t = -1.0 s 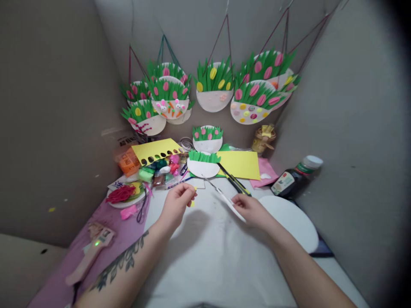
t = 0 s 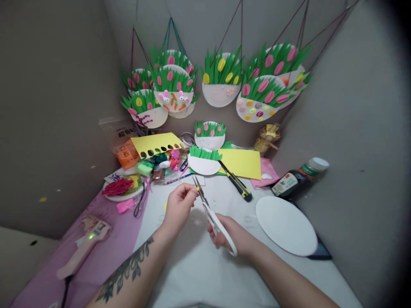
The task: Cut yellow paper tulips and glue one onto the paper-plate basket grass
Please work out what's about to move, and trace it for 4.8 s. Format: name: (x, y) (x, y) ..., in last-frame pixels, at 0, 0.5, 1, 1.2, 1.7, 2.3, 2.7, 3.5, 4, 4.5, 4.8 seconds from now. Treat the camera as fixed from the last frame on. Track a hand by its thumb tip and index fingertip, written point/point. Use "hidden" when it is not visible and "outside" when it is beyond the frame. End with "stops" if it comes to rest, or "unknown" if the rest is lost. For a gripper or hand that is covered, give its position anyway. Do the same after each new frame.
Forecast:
white-handled scissors: (212, 217) (212, 216) (222, 206) (226, 198) stops
small yellow paper tulip piece: (197, 189) (198, 189) (196, 190) (197, 189) (201, 191) (200, 188) (202, 190) (187, 200) (189, 198) (191, 197) (190, 193)
small yellow paper petal: (194, 201) (194, 201) (194, 201) (194, 201) (194, 201) (194, 201) (194, 201) (191, 205) (195, 213) stops
left hand: (197, 190)/(197, 195) (197, 190)/(197, 195) (196, 190)/(195, 194) (199, 189)/(198, 194) (203, 193)/(200, 193) (199, 189)/(202, 188) (204, 194)/(202, 193) (183, 198)/(185, 201) (186, 193)/(187, 196) (188, 190)/(186, 192) (188, 189)/(187, 191)
right hand: (212, 242)/(210, 232) (219, 241)/(212, 232) (222, 222)/(224, 221) (230, 207)/(233, 209) (208, 198)/(207, 194) (200, 193)/(203, 196) (203, 197)/(205, 199) (195, 196)/(193, 199) (198, 205)/(197, 208) stops

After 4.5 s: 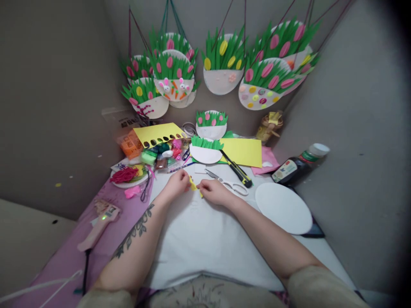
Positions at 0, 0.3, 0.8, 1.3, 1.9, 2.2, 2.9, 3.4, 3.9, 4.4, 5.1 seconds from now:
left hand: (190, 177)/(188, 179) (190, 176)/(189, 178) (190, 183)/(191, 186) (190, 183)/(189, 186) (191, 183)/(189, 186) (191, 183)/(189, 186) (189, 182)/(189, 184) (194, 188)/(194, 186) (192, 187)/(195, 185) stops
right hand: (202, 189)/(201, 193) (202, 189)/(200, 191) (199, 183)/(198, 186) (197, 182)/(196, 184) (197, 182)/(197, 184) (197, 182)/(196, 184) (201, 182)/(197, 183) (201, 190)/(196, 187) (201, 190)/(196, 186) (197, 190)/(194, 184) (200, 187)/(193, 183)

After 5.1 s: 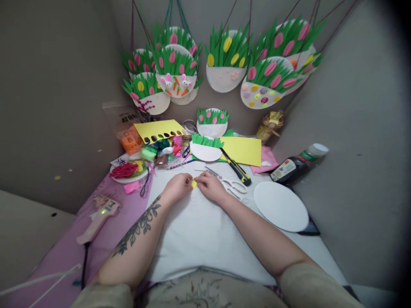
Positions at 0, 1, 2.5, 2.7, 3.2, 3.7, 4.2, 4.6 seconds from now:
left hand: (190, 185)/(193, 180) (189, 185)/(191, 181) (192, 180)/(192, 177) (180, 163)/(180, 167) (112, 158)/(117, 153) (177, 169)/(178, 173) (191, 130)/(191, 133) (193, 126)/(191, 128)

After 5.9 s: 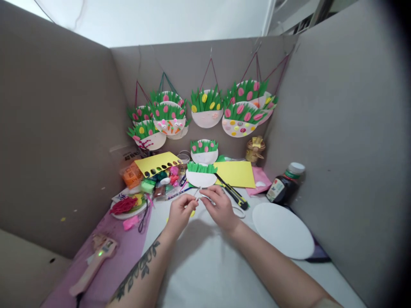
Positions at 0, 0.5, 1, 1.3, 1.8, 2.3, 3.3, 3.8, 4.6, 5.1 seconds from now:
thin roll of double-sided tape: (198, 194) (195, 193) (195, 196) (199, 196) (203, 207) (197, 195) (197, 194) (201, 199) (201, 198) (198, 195)
left hand: (196, 200)/(196, 204) (188, 197)/(189, 195) (197, 203)/(200, 209) (199, 205)/(201, 209) (201, 207)/(205, 209) (197, 202)/(198, 194) (197, 207)/(204, 204) (200, 205)/(202, 203) (201, 204)/(201, 202) (202, 205)/(203, 206)
right hand: (205, 198)/(200, 191) (203, 195)/(202, 197) (201, 199)/(196, 194) (201, 200)/(195, 197) (203, 196)/(201, 199) (223, 179)/(221, 186) (205, 199)/(204, 203) (206, 194)/(205, 197) (205, 194)/(202, 195) (204, 195)/(200, 196)

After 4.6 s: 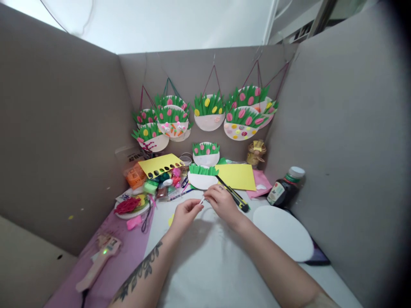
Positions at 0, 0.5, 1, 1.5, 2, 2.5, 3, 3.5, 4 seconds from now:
thin roll of double-sided tape: (203, 199) (199, 197) (200, 197) (202, 199) (199, 198) (195, 193) (196, 196) stops
left hand: (202, 205)/(203, 204) (203, 206)/(204, 207) (201, 206)/(202, 214) (201, 206)/(204, 210) stops

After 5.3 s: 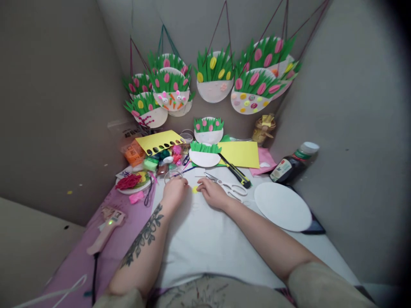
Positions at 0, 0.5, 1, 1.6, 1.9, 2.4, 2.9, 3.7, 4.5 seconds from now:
small yellow paper tulip piece: (195, 189) (197, 189) (200, 184) (201, 181) (201, 179) (202, 182) (203, 183) (203, 184) (207, 178)
left hand: (186, 186)/(186, 186) (193, 188)/(194, 189) (199, 185)/(196, 184) stops
right hand: (204, 190)/(197, 183) (205, 190)/(197, 181) (202, 184)/(203, 176) (203, 183)/(204, 178) (204, 181)/(205, 179) (204, 183)/(203, 184) (204, 183)/(204, 184) (204, 184)/(203, 184) (205, 179)/(205, 182)

